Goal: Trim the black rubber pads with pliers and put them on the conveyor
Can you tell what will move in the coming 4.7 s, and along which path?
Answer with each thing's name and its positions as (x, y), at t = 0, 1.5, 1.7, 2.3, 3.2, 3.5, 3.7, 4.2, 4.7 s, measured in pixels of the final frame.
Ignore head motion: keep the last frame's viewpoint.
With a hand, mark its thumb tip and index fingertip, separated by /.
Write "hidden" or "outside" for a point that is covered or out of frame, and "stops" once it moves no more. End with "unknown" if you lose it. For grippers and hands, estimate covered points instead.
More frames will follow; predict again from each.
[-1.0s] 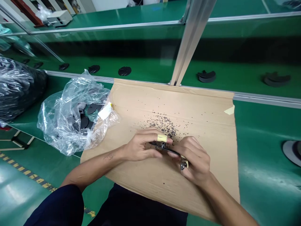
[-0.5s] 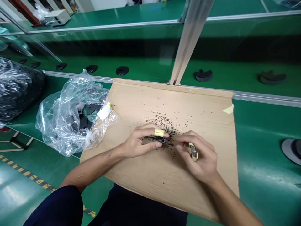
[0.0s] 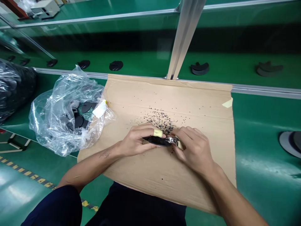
pliers with yellow taped handles: (176, 142) (176, 137) (173, 135) (184, 138) (183, 150) (179, 136) (177, 137) stops
assembled black rubber pad: (158, 141) (159, 143) (157, 140) (153, 132) (160, 137) (159, 137) (161, 139) stops
left hand: (162, 144)/(166, 137) (164, 143)/(172, 136) (164, 140)/(169, 134) (160, 137)/(160, 127) (156, 131)/(165, 129) (159, 135)/(166, 129) (160, 137)/(167, 130) (160, 138)/(168, 131) (161, 139)/(166, 133)
right hand: (175, 137)/(170, 136) (177, 135)/(175, 132) (173, 134)/(171, 125) (172, 136)/(172, 130) (177, 141)/(173, 138) (182, 131)/(177, 129) (181, 132)/(176, 130) stops

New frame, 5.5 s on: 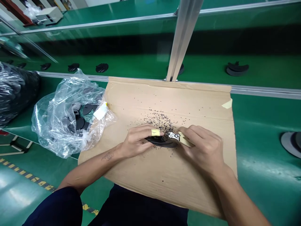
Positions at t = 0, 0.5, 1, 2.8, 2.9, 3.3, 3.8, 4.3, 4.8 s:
pliers with yellow taped handles: (179, 137) (185, 141) (189, 136) (173, 147) (176, 144) (185, 142) (188, 138) (192, 139) (189, 139)
assembled black rubber pad: (161, 141) (161, 147) (159, 140) (135, 64) stops
curved black rubber pad: (182, 69) (182, 69) (182, 69) (163, 68) (162, 75) (161, 132) (165, 138) (170, 141) (170, 139)
oval black rubber pad: hidden hidden hidden hidden hidden hidden (86, 115) (114, 111) (163, 131)
left hand: (159, 139)/(166, 133) (162, 145)/(170, 136) (162, 140)/(166, 128) (170, 63)/(167, 61) unknown
right hand: (180, 134)/(176, 132) (169, 137)/(171, 137) (176, 132)/(173, 131) (182, 141)/(174, 137) (184, 139)/(175, 136) (170, 141)/(167, 129) (169, 136)/(175, 138) (174, 137)/(178, 140) (173, 137)/(170, 134)

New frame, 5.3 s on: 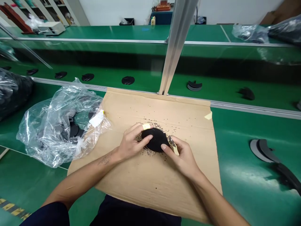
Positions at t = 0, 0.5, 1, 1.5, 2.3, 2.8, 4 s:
pliers with yellow taped handles: (173, 146) (172, 146) (173, 147) (171, 158) (168, 162) (172, 158) (168, 146)
curved black rubber pad: (156, 142) (156, 142) (156, 143) (155, 147) (155, 149) (155, 146) (149, 145)
oval black rubber pad: (152, 138) (152, 139) (153, 140) (150, 144) (152, 147) (150, 144) (147, 144)
left hand: (151, 134)/(154, 126) (151, 136)/(154, 128) (153, 138)/(155, 130) (158, 149)/(161, 139) (157, 150)/(161, 143) (154, 151)/(163, 138) (157, 148)/(158, 141)
right hand: (160, 142)/(163, 147) (159, 143)/(161, 147) (160, 142)/(161, 143) (161, 149)/(160, 149) (162, 152)/(158, 150) (161, 149)/(160, 150) (168, 140)/(164, 139)

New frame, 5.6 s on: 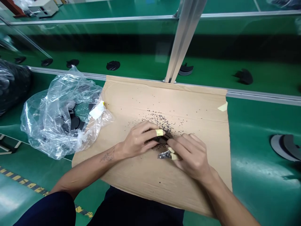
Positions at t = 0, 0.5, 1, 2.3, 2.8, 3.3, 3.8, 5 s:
pliers with yellow taped handles: (169, 154) (165, 161) (176, 137) (175, 141) (177, 138) (184, 139) (175, 149) (180, 142)
curved black rubber pad: (162, 138) (163, 141) (162, 141) (164, 145) (164, 144) (159, 138) (166, 144) hidden
oval black rubber pad: (159, 137) (160, 141) (159, 138) (161, 143) (161, 142) (157, 138) (163, 144) hidden
right hand: (169, 143)/(165, 144) (169, 144)/(164, 147) (179, 133)/(173, 130) (181, 133)/(176, 136) (182, 131)/(178, 133) (179, 137)/(172, 132) (179, 139)/(172, 139) (187, 140)/(178, 136)

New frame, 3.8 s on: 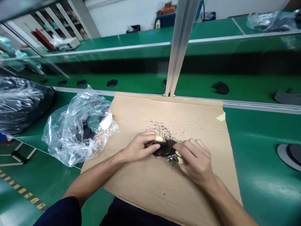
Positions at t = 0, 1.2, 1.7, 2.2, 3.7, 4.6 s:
pliers with yellow taped handles: (175, 158) (180, 151) (191, 145) (189, 143) (190, 150) (180, 151)
curved black rubber pad: (163, 148) hidden (136, 85) stops
oval black rubber pad: (161, 148) hidden (135, 84) stops
curved black rubber pad: (165, 83) hidden (171, 147) (170, 145) (174, 141) (165, 149)
oval black rubber pad: hidden hidden hidden hidden (155, 141) (161, 145)
right hand: (179, 148)/(172, 147) (187, 149)/(178, 145) (173, 141)/(175, 143) (173, 139)/(178, 145) (177, 142)/(179, 147) (168, 146)/(174, 154)

